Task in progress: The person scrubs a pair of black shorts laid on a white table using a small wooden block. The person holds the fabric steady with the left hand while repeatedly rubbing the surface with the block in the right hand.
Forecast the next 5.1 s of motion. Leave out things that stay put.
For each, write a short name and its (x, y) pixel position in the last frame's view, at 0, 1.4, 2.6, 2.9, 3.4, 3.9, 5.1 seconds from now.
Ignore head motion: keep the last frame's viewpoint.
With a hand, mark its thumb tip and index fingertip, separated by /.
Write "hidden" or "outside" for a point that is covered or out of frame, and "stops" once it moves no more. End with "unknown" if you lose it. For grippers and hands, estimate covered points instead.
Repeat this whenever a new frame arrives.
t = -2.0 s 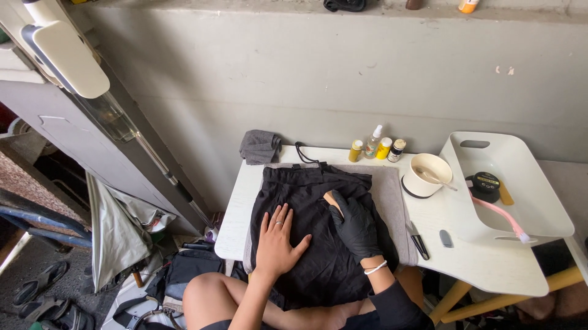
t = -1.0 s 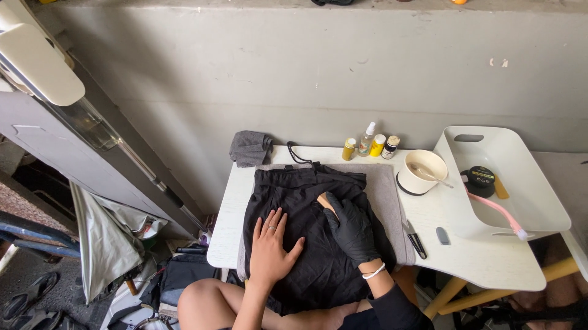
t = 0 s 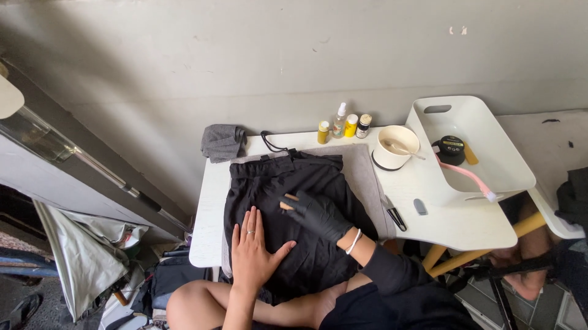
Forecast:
small wooden brush block: (289, 203) (287, 181) (295, 199) (312, 183) (332, 180) (341, 188) (329, 188)
left hand: (295, 242)/(253, 212) (278, 234)/(253, 212) (290, 244)/(249, 212) stops
right hand: (289, 212)/(282, 201) (283, 190)/(278, 176) (296, 207)/(290, 193) (316, 193)/(309, 171) (336, 190)/(331, 172) (345, 197)/(341, 179) (329, 199)/(330, 180)

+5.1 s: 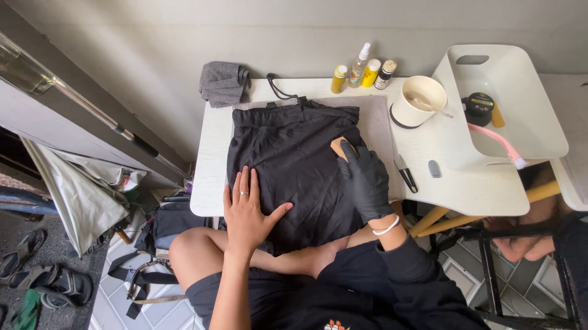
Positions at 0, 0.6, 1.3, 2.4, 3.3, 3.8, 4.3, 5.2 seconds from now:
small wooden brush block: (342, 148) (324, 161) (314, 165) (273, 191) (298, 177) (274, 194) (319, 166) (277, 192)
left hand: (293, 204)/(254, 170) (293, 207)/(255, 172) (294, 210)/(255, 174) (290, 215)/(254, 173) (295, 212)/(255, 174) (289, 216)/(254, 174) (296, 214)/(255, 175) (291, 216)/(255, 175)
right hand: (340, 161)/(343, 140) (324, 173)/(321, 154) (314, 178)/(315, 159) (282, 205)/(276, 191) (301, 189)/(295, 176) (284, 210)/(274, 193) (317, 178)/(319, 161) (286, 208)/(275, 190)

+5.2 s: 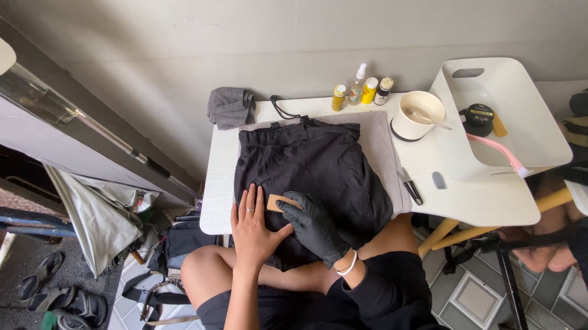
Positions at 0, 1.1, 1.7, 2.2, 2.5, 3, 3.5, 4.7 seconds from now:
small wooden brush block: (281, 204) (345, 171) (343, 172) (285, 203) (336, 173) (307, 187) (285, 200) (288, 206)
right hand: (290, 220)/(279, 202) (341, 180)/(345, 162) (342, 182)/(341, 162) (295, 223)/(279, 199) (332, 183)/(333, 165) (309, 197)/(301, 181) (290, 206)/(283, 187) (291, 217)/(278, 197)

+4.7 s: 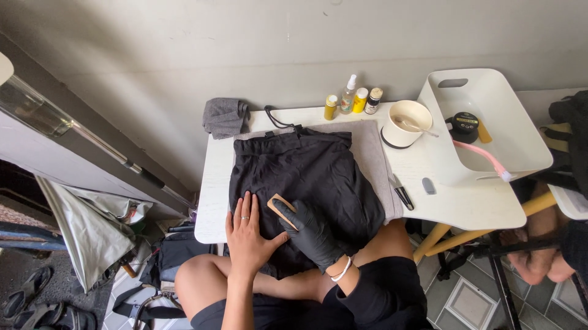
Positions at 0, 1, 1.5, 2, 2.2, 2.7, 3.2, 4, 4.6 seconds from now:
small wooden brush block: (283, 211) (294, 200) (280, 212) (306, 196) (311, 190) (278, 213) (335, 181) (302, 199) (330, 186)
right hand: (286, 222)/(273, 202) (295, 210)/(291, 190) (280, 224)/(273, 201) (306, 206)/(305, 182) (312, 202)/(312, 175) (278, 222)/(269, 199) (333, 191)/(334, 166) (302, 212)/(299, 187) (330, 195)/(328, 172)

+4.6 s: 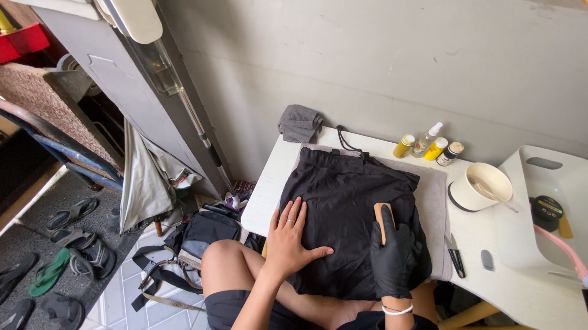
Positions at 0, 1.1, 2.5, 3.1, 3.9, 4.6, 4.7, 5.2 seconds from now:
small wooden brush block: (384, 220) (320, 230) (391, 224) (329, 229) (342, 225) (394, 222) (397, 221) (339, 222)
right hand: (380, 229)/(387, 206) (318, 244)/(316, 217) (388, 233)/(393, 207) (325, 238)/(330, 217) (336, 238)/(341, 214) (391, 231)/(400, 208) (395, 232)/(403, 206) (336, 235)/(340, 211)

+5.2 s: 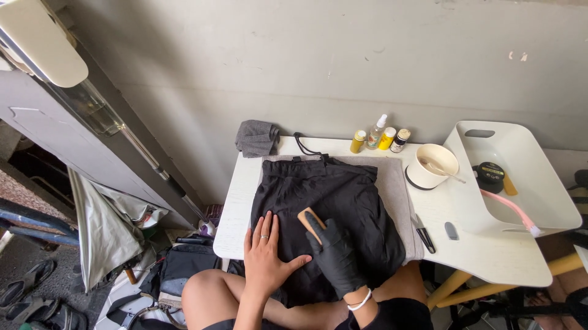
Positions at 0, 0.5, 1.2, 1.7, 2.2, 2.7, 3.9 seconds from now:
small wooden brush block: (311, 224) (300, 232) (336, 220) (307, 231) (301, 226) (299, 224) (355, 194)
left hand: (312, 258)/(272, 217) (302, 255)/(273, 215) (310, 256)/(271, 218) (310, 259)/(271, 220) (303, 256)/(272, 216) (309, 259)/(270, 218) (324, 249)/(283, 211)
right hand: (311, 237)/(310, 213) (300, 248)/(301, 232) (335, 231)/(337, 208) (309, 248)/(305, 220) (298, 235)/(304, 213) (301, 234)/(292, 213) (353, 200)/(351, 182)

